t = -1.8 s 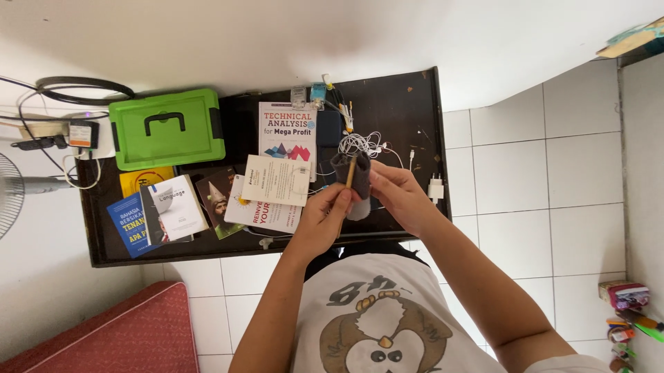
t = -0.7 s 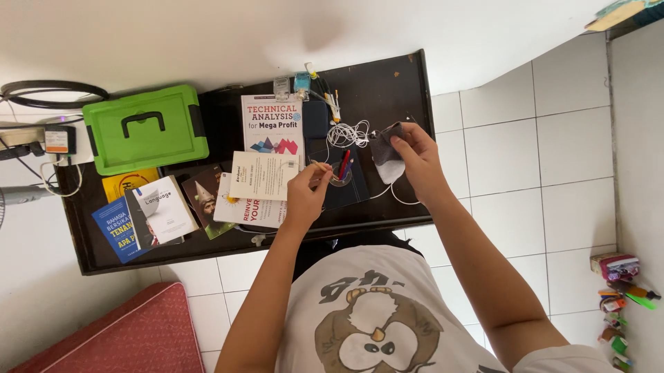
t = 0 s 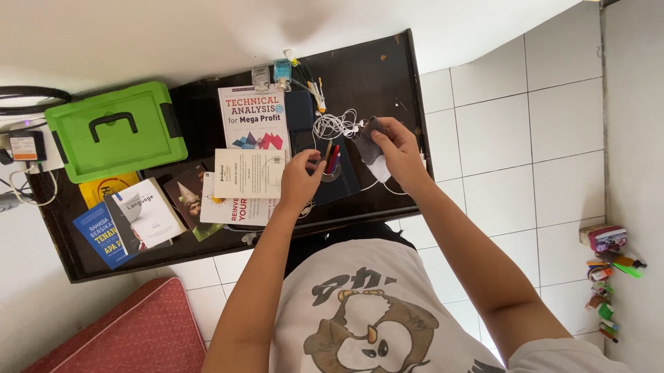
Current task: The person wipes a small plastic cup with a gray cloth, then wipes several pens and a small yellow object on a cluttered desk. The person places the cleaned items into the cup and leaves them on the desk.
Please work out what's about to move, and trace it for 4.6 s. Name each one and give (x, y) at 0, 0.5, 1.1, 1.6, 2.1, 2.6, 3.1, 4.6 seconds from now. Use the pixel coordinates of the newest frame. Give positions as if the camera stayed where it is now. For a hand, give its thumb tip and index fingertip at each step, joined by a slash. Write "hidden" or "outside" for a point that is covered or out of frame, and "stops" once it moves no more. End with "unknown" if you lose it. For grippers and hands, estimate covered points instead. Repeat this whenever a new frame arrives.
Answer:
gray cloth: (373, 148) (358, 142) (342, 136) (347, 202) (326, 212) (336, 162) (313, 183) (342, 199)
clear plastic pen: (302, 86) (302, 86) (295, 108) (273, 188) (296, 214) (310, 205) (317, 196) (311, 190)
left hand: (324, 163)/(319, 155) (309, 160)/(307, 152) (295, 172)/(297, 166) (285, 191)/(298, 192) (307, 222)/(315, 225) (315, 212)/(328, 215) (323, 198)/(338, 208) (327, 196)/(326, 206)
right hand: (372, 132)/(365, 125) (327, 99)/(327, 92) (328, 125)/(327, 125) (329, 174)/(317, 194) (323, 188)/(311, 179) (352, 168)/(354, 164) (324, 186)/(319, 166) (339, 177)/(339, 190)

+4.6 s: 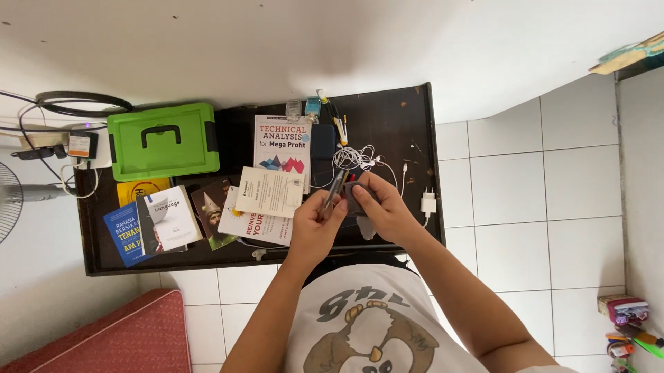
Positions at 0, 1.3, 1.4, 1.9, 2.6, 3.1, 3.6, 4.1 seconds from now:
gray cloth: (358, 207) (345, 202) (346, 194) (341, 208) (351, 209) (352, 211) (360, 198) (366, 200)
clear plastic pen: (332, 194) (329, 199) (329, 200) (331, 208) (311, 203) (333, 203) (316, 181) (323, 186)
left hand: (345, 201)/(343, 211) (338, 209)/(332, 234) (338, 207)/(329, 234) (348, 222)/(335, 245) (313, 211)/(308, 203) (348, 205)/(340, 199) (289, 175)/(299, 176) (308, 177)/(311, 175)
right hand: (358, 187)/(356, 200) (348, 199)/(345, 177) (349, 188)/(351, 168) (340, 203)/(334, 193) (345, 187)/(342, 206) (352, 186)/(352, 232) (354, 196)/(350, 202) (349, 201)/(344, 193)

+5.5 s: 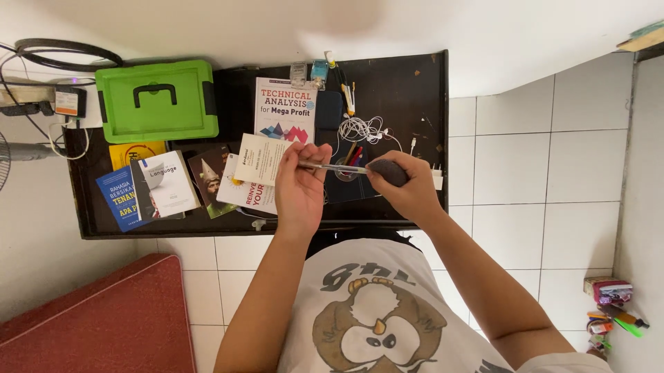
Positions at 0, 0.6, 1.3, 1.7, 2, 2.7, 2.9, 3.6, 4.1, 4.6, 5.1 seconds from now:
gray cloth: (387, 171) (391, 157) (402, 141) (373, 108) (353, 79) (359, 83) (384, 89) (343, 186) (266, 214) (251, 224) (281, 222)
clear plastic pen: (334, 167) (342, 157) (335, 153) (341, 144) stops
black pen: hidden hidden hidden (339, 73) (339, 73) (352, 88) (373, 88) (311, 177) (252, 203) (229, 209) (259, 212)
yellow packet of cotton swabs: (349, 99) (349, 99) (349, 99) (349, 99) (349, 99) (362, 109) (372, 107) (380, 113) stops
left hand: (290, 153)/(301, 144) (329, 148)/(342, 152) (348, 158)/(340, 160) (346, 149)/(336, 134) (336, 145)/(330, 136) (332, 160)/(329, 150) (334, 157)/(332, 149) (311, 190)/(322, 187) (263, 204)/(272, 215) (244, 213)/(251, 213) (269, 213)/(278, 224)
right hand: (372, 172)/(369, 170) (375, 157)/(376, 156) (387, 148)/(391, 128) (368, 122)/(364, 99) (356, 91)/(356, 79) (355, 88)/(359, 82) (368, 89)/(370, 82) (354, 174)/(364, 153) (274, 208)/(269, 183) (244, 206)/(246, 195) (275, 205)/(282, 198)

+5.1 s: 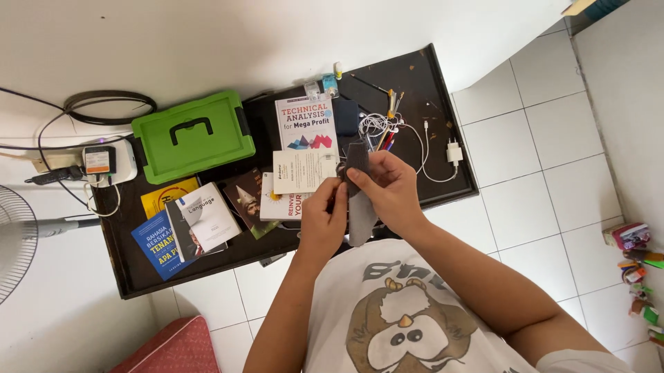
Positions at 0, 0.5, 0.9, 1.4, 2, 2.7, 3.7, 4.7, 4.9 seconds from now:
gray cloth: (359, 189) (395, 168) (382, 178) (379, 168) (376, 174) (372, 172) (461, 132) (392, 85) (374, 95)
black pen: (340, 178) (351, 168) (359, 167) (358, 164) (351, 164) (330, 165) (362, 152) (382, 121) hidden
left hand: (344, 183)/(353, 194) (351, 179)/(365, 174) (377, 180)/(349, 161) (367, 166)/(361, 156) (361, 167)/(356, 157) (329, 161)/(319, 154) (360, 152)/(355, 152) (382, 131)/(372, 122) (383, 141)/(371, 129)
right hand: (350, 172)/(355, 165) (393, 152)/(384, 140) (375, 170)/(363, 156) (376, 174)/(365, 155) (365, 179)/(364, 186) (362, 169)/(371, 190) (463, 110)/(451, 112) (389, 92)/(394, 92) (377, 100)/(377, 99)

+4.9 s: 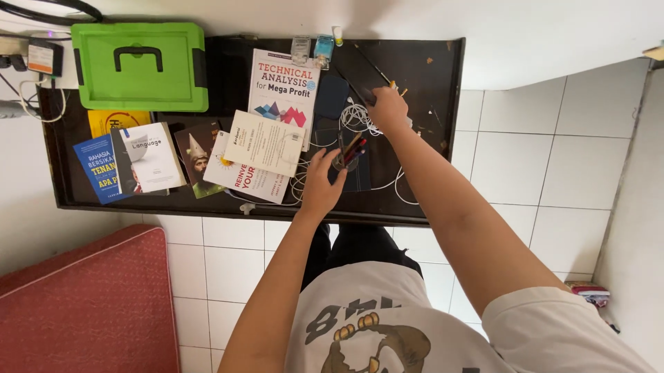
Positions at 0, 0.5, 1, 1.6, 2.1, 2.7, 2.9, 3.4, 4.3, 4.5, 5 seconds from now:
gray cloth: (369, 97) (382, 113) (376, 218) (298, 231) (325, 187) (298, 213) (322, 203) (297, 225) (348, 217) (389, 197) (374, 178)
slim black pen: (351, 86) (368, 114) (315, 173) (250, 201) (278, 198) (302, 221) (308, 204) (310, 222) (302, 183) (301, 175) (335, 151)
left hand: (343, 170)/(338, 149) (334, 170)/(335, 162) (326, 198)/(339, 201) (286, 228)/(261, 223) (269, 216)/(275, 232) (300, 224)/(307, 255) (288, 230)/(308, 244) (308, 232)/(313, 243) (289, 185)/(292, 180) (295, 180)/(294, 175) (331, 167)/(328, 151)
right hand: (370, 105)/(372, 102) (367, 119)/(376, 121) (370, 214)/(367, 199) (296, 221)/(293, 209) (351, 197)/(341, 181) (297, 213)/(308, 211) (344, 187)/(337, 195) (311, 218)/(300, 215) (358, 200)/(344, 215) (409, 179)/(391, 190) (387, 149)/(381, 168)

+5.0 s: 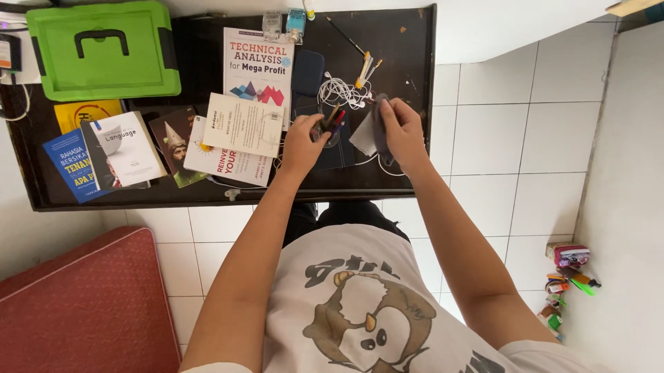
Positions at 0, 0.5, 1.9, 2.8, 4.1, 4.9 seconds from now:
gray cloth: (373, 131) (361, 45) (331, 169) (310, 190) (329, 178) (382, 124)
thin black pencil: (347, 36) (342, 26) (307, 198) (306, 158) (300, 154) (330, 115)
left hand: (327, 132)/(322, 117) (329, 144)/(310, 112) (314, 166)/(320, 178) (289, 181)/(309, 197) (276, 142)/(285, 138) (333, 121)/(330, 121)
right hand: (384, 100)/(379, 120) (357, 46)/(359, 40) (334, 147)/(336, 139) (320, 176)/(300, 169) (327, 170)/(324, 170) (375, 137)/(372, 127)

